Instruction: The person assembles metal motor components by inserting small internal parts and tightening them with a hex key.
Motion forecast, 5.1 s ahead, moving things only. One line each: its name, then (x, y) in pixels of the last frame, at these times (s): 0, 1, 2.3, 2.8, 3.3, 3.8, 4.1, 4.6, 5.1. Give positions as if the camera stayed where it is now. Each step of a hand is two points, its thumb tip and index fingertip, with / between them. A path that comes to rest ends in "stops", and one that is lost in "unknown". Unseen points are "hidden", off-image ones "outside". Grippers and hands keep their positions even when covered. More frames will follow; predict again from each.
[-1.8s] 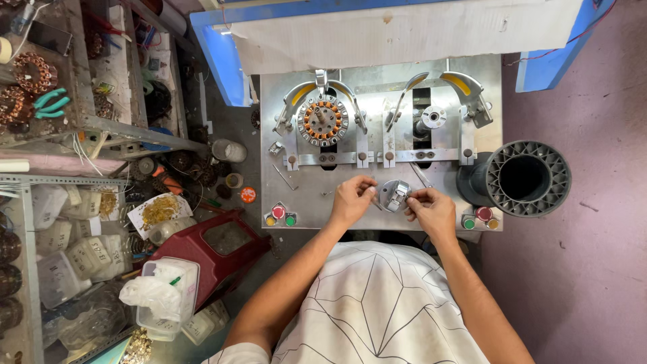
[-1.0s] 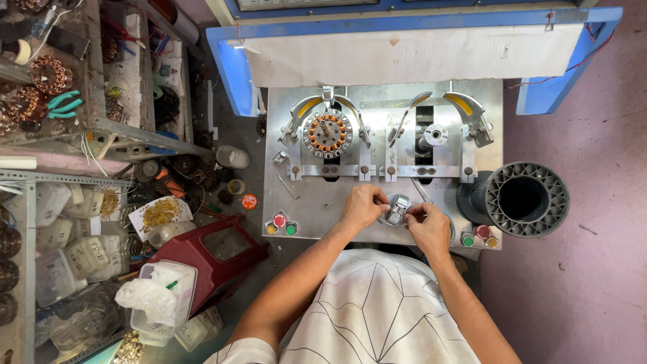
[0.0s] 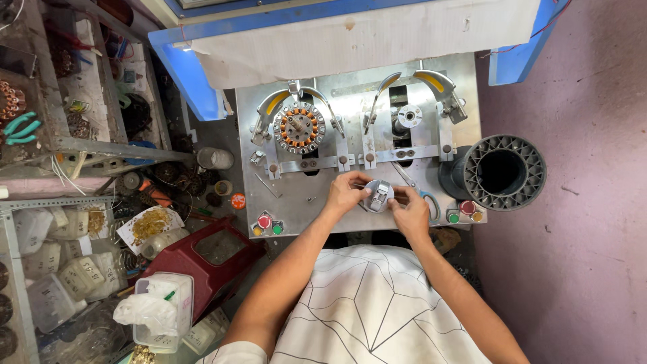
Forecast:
round flanged metal hub: (377, 196) (370, 191) (378, 195) (389, 191) (373, 198) (289, 183) (303, 194) (231, 215) (254, 216)
small slotted metal block: (380, 195) (372, 191) (379, 194) (388, 192) (366, 205) hidden hidden hidden hidden
thick hex key: hidden (329, 185) hidden hidden hidden (318, 204) (332, 195) (335, 192) (306, 199)
left hand: (369, 192)/(370, 182) (375, 202)/(371, 181) (381, 217)/(379, 172) (392, 210)/(393, 174) (364, 183)/(375, 181) (259, 169)/(289, 163) (284, 174)/(310, 178) (215, 197)/(237, 199) (237, 199)/(258, 205)
right hand: (390, 200)/(392, 189) (386, 213)/(393, 215) (350, 225)/(347, 206) (344, 220)/(346, 199) (348, 224)/(345, 210) (321, 212)/(313, 199) (330, 201)/(326, 191) (336, 201)/(336, 191) (306, 204)/(307, 204)

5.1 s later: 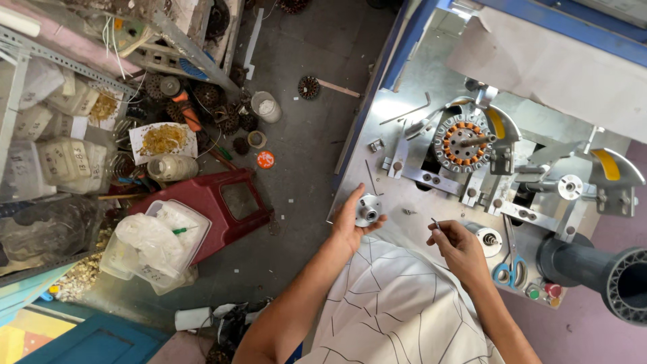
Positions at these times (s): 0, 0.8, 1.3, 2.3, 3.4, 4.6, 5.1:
round flanged metal hub: (367, 210) (412, 195) (442, 199) (455, 227) (456, 234) (456, 237) (448, 227)
thick hex key: (438, 226) (429, 206) (450, 218) (516, 259) (490, 249) (491, 259) (483, 235)
left hand: (361, 186)/(372, 200) (394, 180)/(407, 183) (435, 174)/(447, 195) (459, 197)/(467, 229) (460, 207)/(467, 236) (463, 212)/(470, 238) (452, 204)/(460, 228)
right hand: (435, 231)/(430, 229) (430, 213)/(426, 198) (442, 223)/(442, 212) (526, 261)/(547, 252) (471, 252)/(479, 244) (478, 258)/(486, 246) (471, 236)/(481, 225)

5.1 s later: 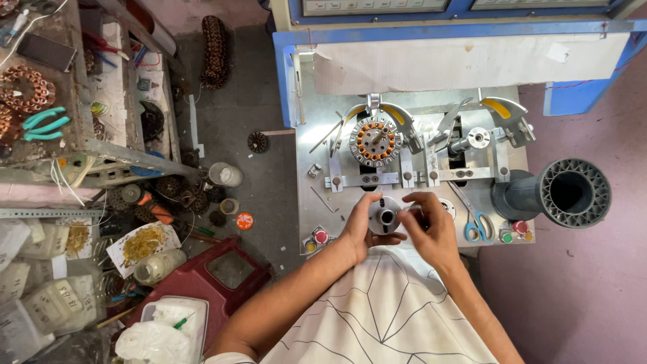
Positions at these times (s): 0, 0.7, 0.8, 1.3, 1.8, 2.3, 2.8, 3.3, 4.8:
thick hex key: (411, 208) (408, 225) (409, 218) (392, 218) (419, 217) (409, 205) (394, 222) (426, 206) (422, 211)
left hand: (377, 195)/(397, 211) (389, 188)/(397, 205) (388, 190)/(396, 202) (368, 181)/(373, 192) (371, 180)/(371, 192) (371, 182)/(374, 192) (374, 184)/(383, 197) (375, 179)/(382, 196) (376, 197)/(389, 202)
right hand: (402, 214)/(407, 200) (387, 220)/(398, 209) (391, 221)/(403, 207) (388, 225)/(386, 214) (413, 219)/(414, 216) (400, 216)/(397, 208) (382, 236)/(393, 202) (424, 217)/(416, 213) (408, 218)/(396, 202)

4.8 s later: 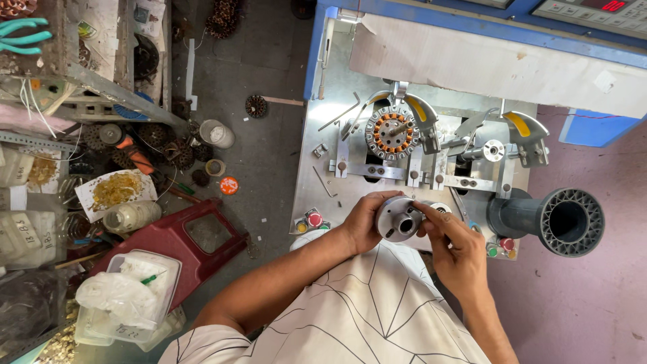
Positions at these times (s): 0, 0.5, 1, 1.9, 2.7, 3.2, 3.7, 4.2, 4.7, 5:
round flanged metal hub: (399, 218) (419, 213) (442, 215) (456, 203) (466, 223) (439, 214) (408, 201) (422, 196) stops
small slotted metal block: hidden hidden hidden hidden hidden hidden (375, 190) (382, 190) (287, 190) (308, 204)
thick hex key: (445, 219) (446, 217) (466, 221) (441, 221) (456, 241) (443, 226) (463, 217) (477, 210) (459, 225) (461, 228)
left hand: (393, 193)/(406, 201) (391, 191)/(404, 199) (403, 189)/(410, 198) (390, 164)/(397, 165) (399, 179)/(409, 189) (401, 183)/(412, 201) (372, 167)/(382, 182) (373, 181)/(388, 182) (274, 177)/(288, 170) (295, 199)/(303, 193)
right hand: (428, 223)/(419, 204) (420, 225)/(417, 203) (442, 233)/(439, 215) (421, 225)/(416, 213) (406, 234)/(435, 212) (414, 219)/(427, 208) (402, 208)/(414, 199) (465, 210)/(470, 205) (469, 204)/(474, 205) (342, 200)/(340, 196)

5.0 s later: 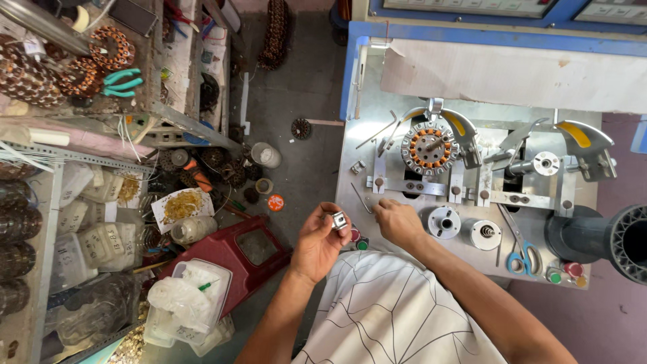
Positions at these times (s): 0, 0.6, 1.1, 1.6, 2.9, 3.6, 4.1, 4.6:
small slotted metal block: (340, 220) (349, 209) (368, 216) (378, 204) (411, 230) (409, 226) (412, 233) (415, 230)
thin hex key: (361, 198) (413, 247) (404, 228) (394, 207) (424, 230) (434, 220) (450, 232) (438, 230)
left hand: (327, 215)/(335, 210) (338, 191)/(347, 202) (359, 201)/(363, 203) (364, 186)/(368, 183) (403, 190)/(424, 213) (400, 194)/(421, 205) (404, 200)/(423, 214) (406, 197)/(427, 212)
right hand: (378, 218)/(376, 213) (433, 240)/(434, 238) (405, 258)/(415, 252) (393, 218)/(388, 201) (435, 230)/(422, 223) (441, 227)/(448, 217) (436, 237)/(443, 206) (445, 238)/(437, 229)

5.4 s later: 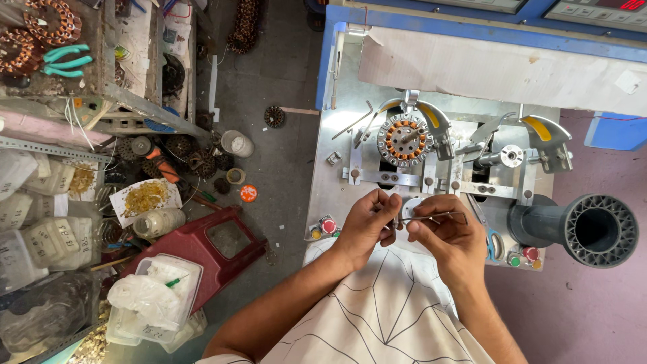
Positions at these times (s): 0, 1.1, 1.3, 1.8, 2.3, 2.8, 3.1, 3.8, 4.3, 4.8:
small slotted metal block: (392, 223) (425, 237) (433, 232) (452, 235) (543, 230) (526, 284) (527, 295) (537, 293) (519, 290) (473, 269)
thin hex key: (427, 216) (463, 236) (472, 237) (493, 240) (587, 240) (552, 290) (555, 303) (576, 305) (571, 296) (519, 279)
small thin metal pin: hidden hidden hidden hidden hidden hidden hidden (486, 265) (517, 280) (433, 249)
left hand: (394, 197)/(391, 211) (423, 222)/(421, 230) (424, 219)/(423, 222) (454, 248)/(455, 237) (391, 246)/(393, 240) (450, 269)/(460, 267) (447, 271)/(446, 270) (493, 269)/(484, 270) (515, 277)/(504, 272) (450, 251)/(460, 246)
right hand: (412, 227)/(422, 213) (452, 236)/(447, 227) (433, 247)/(443, 224) (453, 244)/(455, 235) (555, 229)/(556, 224) (527, 286)/(530, 283) (527, 298)/(529, 296) (541, 299)/(541, 289) (528, 293)/(530, 281) (480, 276)/(474, 261)

